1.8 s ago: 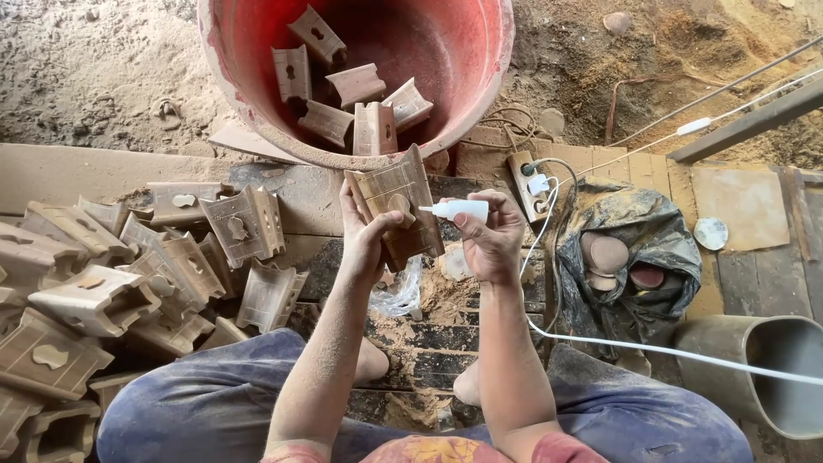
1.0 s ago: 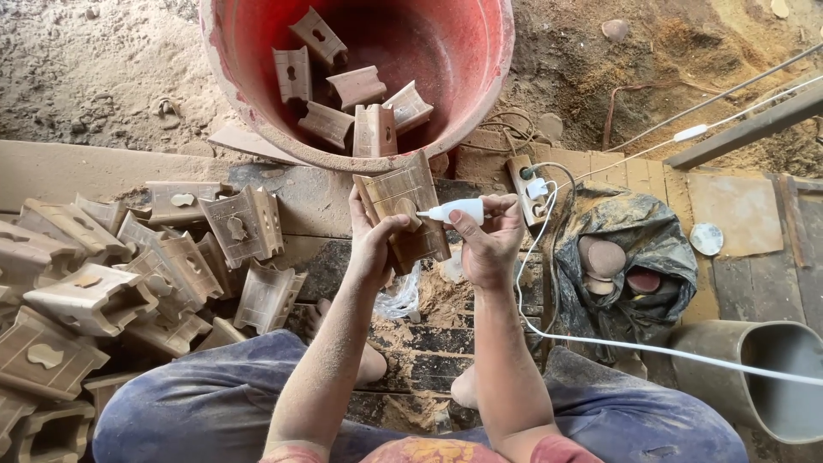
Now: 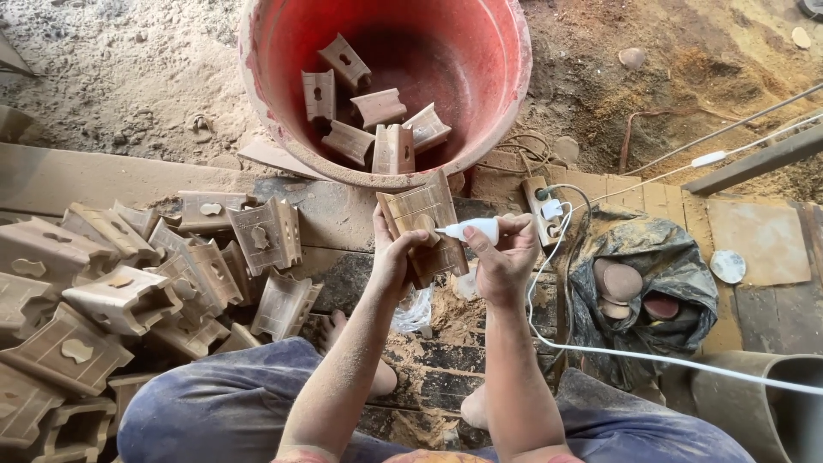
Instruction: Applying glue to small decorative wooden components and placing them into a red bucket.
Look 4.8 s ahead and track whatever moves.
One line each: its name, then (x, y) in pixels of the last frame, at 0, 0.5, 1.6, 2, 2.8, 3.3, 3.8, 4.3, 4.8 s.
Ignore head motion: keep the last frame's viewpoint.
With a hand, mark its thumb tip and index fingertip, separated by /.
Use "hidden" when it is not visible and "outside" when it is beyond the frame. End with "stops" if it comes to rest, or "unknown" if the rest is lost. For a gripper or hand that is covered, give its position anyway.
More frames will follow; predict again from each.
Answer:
carved hollow wooden block: (423, 228) (424, 226) (431, 231) (431, 230) (432, 231) (432, 233) (428, 232) (430, 233) (336, 189)
small white glue bottle: (472, 231) (474, 230) (485, 233) (482, 235) (480, 235) (483, 234) (478, 231) (479, 230) (517, 207)
left hand: (426, 234)/(389, 193) (425, 235)/(390, 193) (429, 237)/(399, 199) (431, 239)/(402, 203) (429, 239)/(404, 203) (426, 239)/(406, 207) (422, 244)/(408, 218) (427, 237)/(408, 209) (279, 170)/(322, 175)
right hand: (465, 223)/(497, 228) (468, 223)/(501, 229) (467, 225)/(504, 236) (468, 226)/(503, 236) (467, 227)/(500, 235) (484, 223)/(509, 231) (482, 223)/(507, 229) (486, 220)/(507, 222) (532, 210)/(536, 209)

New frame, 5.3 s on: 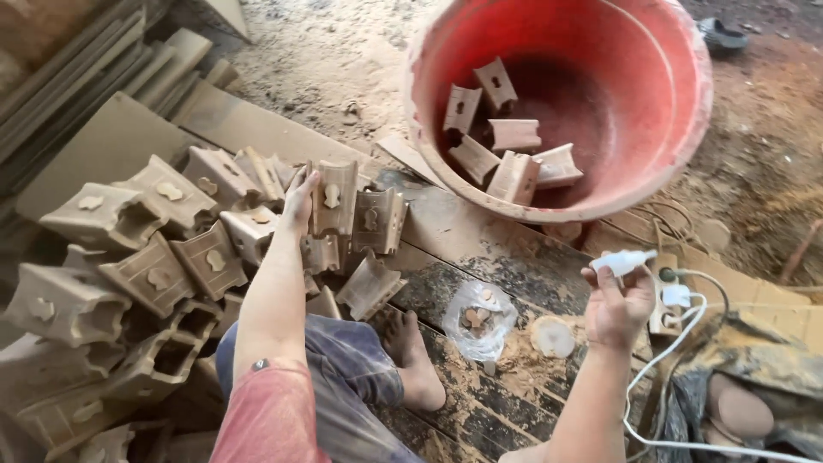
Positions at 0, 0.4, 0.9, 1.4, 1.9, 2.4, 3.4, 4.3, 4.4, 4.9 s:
carved hollow wooden block: (334, 198) (316, 192) (312, 193) (330, 189) (340, 193) (257, 218) (272, 274) (297, 268) stops
small white glue bottle: (620, 262) (567, 257) (549, 288) (543, 290) (540, 292) (525, 286) (542, 292) stops
carved hollow wooden block: (514, 179) (514, 179) (514, 179) (514, 179) (514, 179) (514, 179) (514, 179) (531, 187) (529, 186) (521, 176)
left hand: (317, 170)/(310, 162) (298, 168)/(281, 158) (290, 170)/(279, 160) (315, 164)/(309, 169) (330, 171)/(323, 173) (227, 234)/(213, 234) (256, 293)/(241, 293) (543, 185)/(516, 149) (544, 185)/(520, 160) (497, 152)/(498, 159)
right hand: (606, 261)/(630, 253) (552, 257)/(571, 253) (538, 294)/(548, 285) (531, 295)/(541, 285) (528, 296)/(538, 286) (513, 293)/(525, 280) (564, 305)/(566, 288) (483, 322)/(481, 327) (477, 323)/(478, 335) (473, 330)/(475, 337)

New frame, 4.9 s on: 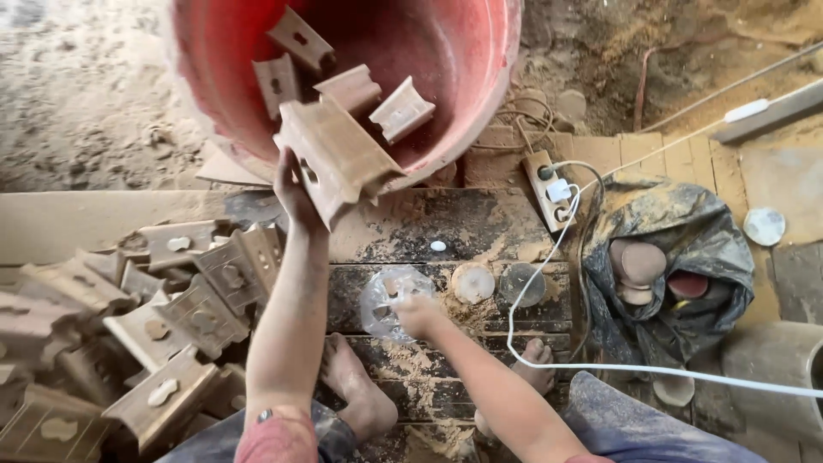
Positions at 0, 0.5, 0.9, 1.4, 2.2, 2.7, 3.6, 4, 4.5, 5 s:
carved hollow wooden block: (334, 157) (337, 241) (398, 316) (376, 260) (362, 282) (365, 283) (367, 290) (369, 288) (368, 288) (323, 296)
small flat wooden ornament: hidden (454, 232) (413, 250) (396, 267) (369, 293) (364, 299) (368, 307) (369, 304) (366, 303) (327, 313)
left hand: (289, 150)/(301, 152) (269, 227)/(303, 226) (373, 255)/(402, 266) (383, 345)/(359, 266) (355, 304)/(287, 252) (359, 302)/(295, 252) (361, 311)/(299, 255) (366, 310)/(302, 254) (373, 313)/(305, 255) (324, 312)/(261, 269)
right hand: (397, 311)/(404, 311) (454, 238)/(469, 218) (407, 266)/(412, 244) (433, 226)/(431, 210) (368, 310)/(383, 291) (378, 318)/(380, 303) (380, 330)/(386, 311) (379, 325)/(386, 312) (381, 321)/(386, 309) (452, 222)/(454, 205)

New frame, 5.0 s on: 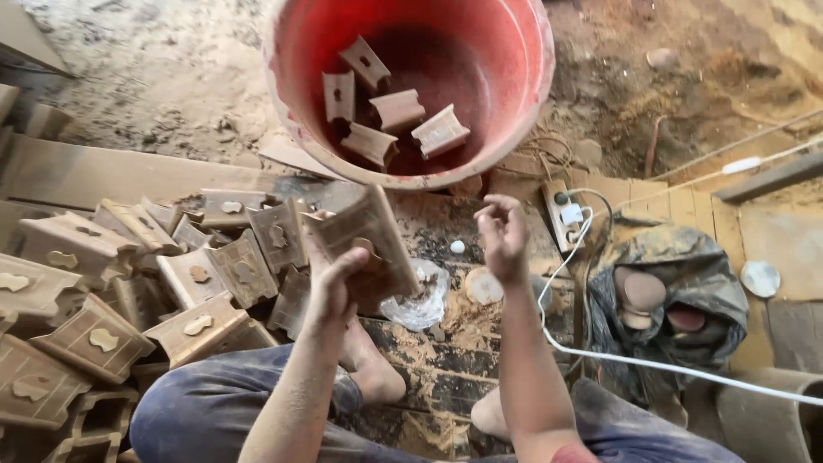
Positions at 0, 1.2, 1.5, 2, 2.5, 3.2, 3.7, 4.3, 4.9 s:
small white glue bottle: (457, 247) (450, 208) (438, 234) (436, 244) (434, 246) (438, 245) (433, 246) (460, 222) (475, 203)
carved hollow wooden block: (361, 247) (377, 245) (378, 244) (376, 249) (378, 251) (382, 252) (383, 249) (394, 246) (397, 247)
small flat wooden ornament: (366, 255) (377, 247) (379, 249) (381, 253) (384, 255) (385, 255) (386, 255) (389, 250) (395, 252)
left hand: (367, 249)/(320, 206) (373, 242)/(337, 211) (371, 243)/(339, 221) (373, 249)/(338, 221) (377, 252)/(342, 223) (381, 253)/(350, 227) (382, 254)/(352, 231) (381, 250)/(359, 238) (396, 253)/(373, 240)
right hand: (482, 214)/(486, 200) (439, 218)/(452, 204) (438, 228)/(440, 214) (426, 233)/(428, 234) (423, 238)/(430, 239) (426, 233)/(432, 235) (422, 237)/(429, 239) (478, 206)/(474, 204) (491, 197)/(482, 193)

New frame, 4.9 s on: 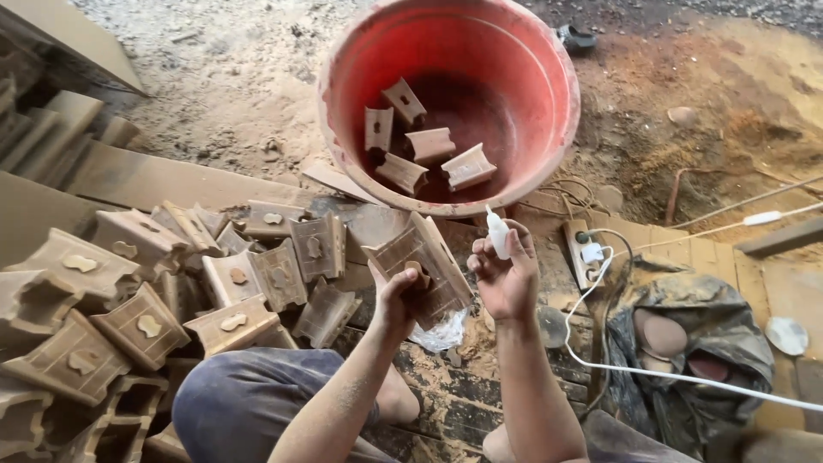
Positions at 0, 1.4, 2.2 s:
small white glue bottle: (498, 234) (494, 208) (480, 277)
carved hollow wooden block: (419, 271) (122, 317) (196, 294)
small flat wooden ornament: (417, 275) (112, 331) (187, 290)
left hand: (419, 276)/(396, 263) (39, 325)/(95, 299) (171, 272)/(167, 267)
right hand: (515, 229)/(507, 224) (485, 212)/(496, 194) (477, 281)/(479, 273)

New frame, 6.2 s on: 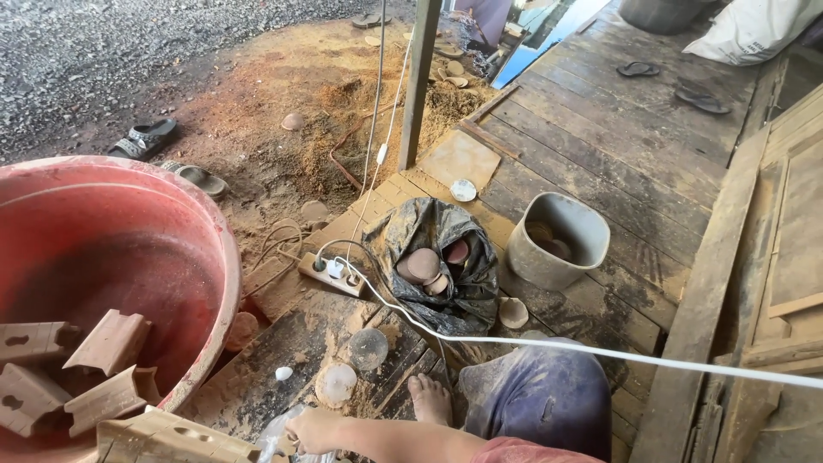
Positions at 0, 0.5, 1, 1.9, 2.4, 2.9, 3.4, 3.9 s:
carved hollow wooden block: hidden hidden (198, 459) (210, 445) (209, 449) (202, 450) (198, 455) (195, 460)
small flat wooden ornament: hidden hidden (253, 383) (194, 454) (202, 455) (202, 458) outside outside
right hand: (343, 428)/(340, 417) (307, 427)/(293, 438) (254, 387)/(246, 381) (190, 448)/(188, 439) (201, 459)/(196, 437) outside/(199, 439) outside/(193, 446) outside/(192, 450)

